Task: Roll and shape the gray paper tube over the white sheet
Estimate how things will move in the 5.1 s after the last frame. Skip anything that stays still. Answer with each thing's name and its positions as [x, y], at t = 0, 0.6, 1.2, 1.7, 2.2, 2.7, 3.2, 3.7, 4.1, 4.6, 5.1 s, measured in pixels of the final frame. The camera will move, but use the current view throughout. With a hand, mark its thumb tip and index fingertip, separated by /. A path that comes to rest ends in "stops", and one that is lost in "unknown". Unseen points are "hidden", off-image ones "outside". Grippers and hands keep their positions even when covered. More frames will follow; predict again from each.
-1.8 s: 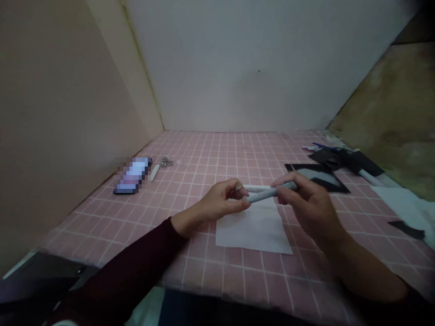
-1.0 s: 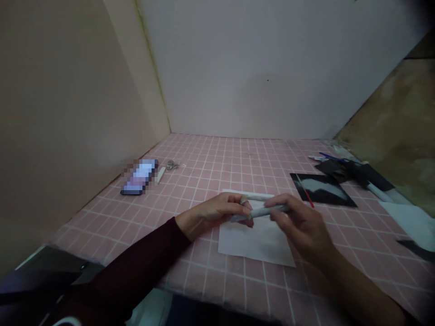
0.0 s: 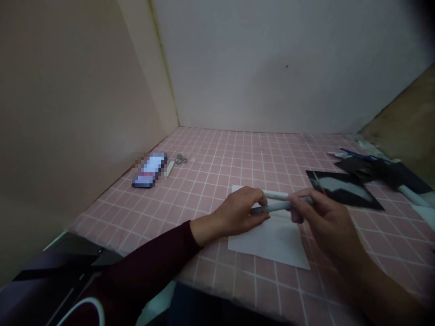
gray paper tube: [281, 206] [293, 203] [298, 202] [273, 213] [293, 210] [283, 209] [287, 206] [274, 207] [276, 206] [287, 209] [273, 217]
left hand: [273, 218]/[266, 210] [272, 216]/[267, 208] [275, 216]/[269, 207] [272, 213]/[270, 211] [269, 213]/[268, 214] [274, 216]/[264, 204] [274, 216]/[270, 205] [270, 212]/[269, 204] [271, 209]/[266, 203] [272, 209]/[269, 209] [273, 214]/[269, 215]
right hand: [290, 198]/[290, 208] [295, 194]/[296, 206] [296, 198]/[294, 202] [289, 212]/[285, 209] [302, 208]/[297, 207] [295, 205]/[295, 209] [295, 198]/[298, 211] [290, 204]/[289, 209] [296, 205]/[294, 207] [300, 206]/[297, 207] [287, 216]/[284, 215]

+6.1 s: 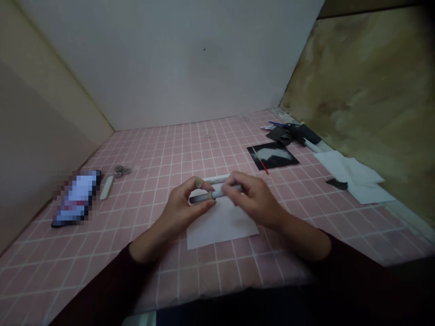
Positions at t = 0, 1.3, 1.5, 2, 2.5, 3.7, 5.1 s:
gray paper tube: [216, 194] [215, 198] [222, 192] [233, 185] [223, 193] [227, 191] [230, 186]
left hand: [215, 201]/[210, 191] [215, 202]/[213, 194] [216, 202]/[212, 193] [216, 202]/[213, 194] [213, 198]/[212, 198] [214, 201]/[213, 200] [214, 200]/[211, 191]
right hand: [227, 185]/[232, 193] [225, 190]/[225, 194] [228, 185]/[229, 191] [232, 186]/[233, 186] [230, 194]/[226, 192] [231, 188]/[227, 190] [233, 178]/[237, 188]

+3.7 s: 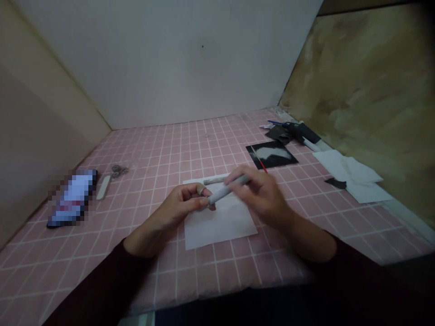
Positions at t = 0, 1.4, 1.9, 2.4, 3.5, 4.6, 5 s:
gray paper tube: [225, 191] [229, 186] [218, 193] [226, 192] [221, 195] [221, 199] [215, 203]
left hand: [211, 201]/[211, 200] [212, 200]/[209, 191] [212, 200]/[207, 191] [214, 205]/[209, 198] [214, 202]/[209, 198] [211, 206]/[211, 202] [215, 208]/[209, 198]
right hand: [229, 187]/[225, 190] [231, 177]/[236, 188] [229, 185]/[229, 190] [227, 186]/[227, 193] [224, 190]/[226, 195] [225, 190]/[228, 195] [222, 194]/[222, 199]

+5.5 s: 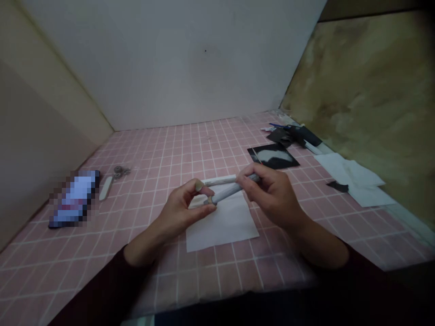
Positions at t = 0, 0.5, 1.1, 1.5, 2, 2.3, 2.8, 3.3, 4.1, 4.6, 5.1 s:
gray paper tube: [231, 190] [216, 201] [218, 203] [225, 195] [219, 198] [219, 200] [234, 187] [214, 201] [235, 189] [226, 196] [220, 197]
right hand: [233, 180]/[235, 190] [227, 190]/[229, 197] [227, 199]/[224, 200] [230, 195]/[227, 193] [229, 195]/[226, 194] [224, 200]/[219, 199] [231, 180]/[239, 194] [225, 192]/[227, 199] [233, 184]/[234, 191] [224, 191]/[230, 199] [225, 186]/[236, 198]

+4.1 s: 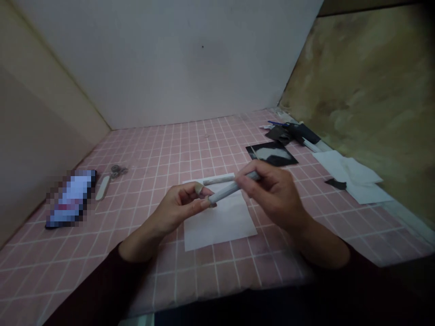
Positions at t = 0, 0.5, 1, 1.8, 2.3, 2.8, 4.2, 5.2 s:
gray paper tube: [232, 187] [223, 195] [217, 196] [231, 187] [213, 206] [222, 197] [230, 189] [226, 191]
right hand: [230, 182]/[231, 189] [221, 190]/[227, 198] [222, 185]/[233, 197] [233, 185]/[229, 188] [226, 201]/[222, 201] [226, 193]/[225, 194] [229, 186]/[228, 191] [228, 190]/[225, 192]

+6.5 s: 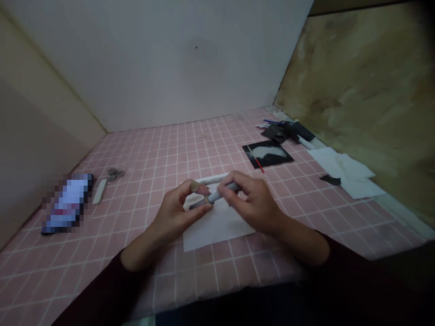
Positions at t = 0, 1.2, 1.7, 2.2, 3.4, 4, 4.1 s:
gray paper tube: [215, 197] [222, 192] [220, 196] [222, 196] [224, 191] [230, 184] [217, 196]
right hand: [222, 187]/[224, 193] [226, 190]/[225, 191] [230, 197]/[225, 195] [227, 197]/[222, 197] [227, 183]/[231, 191] [233, 182]/[230, 184] [226, 193]/[224, 193]

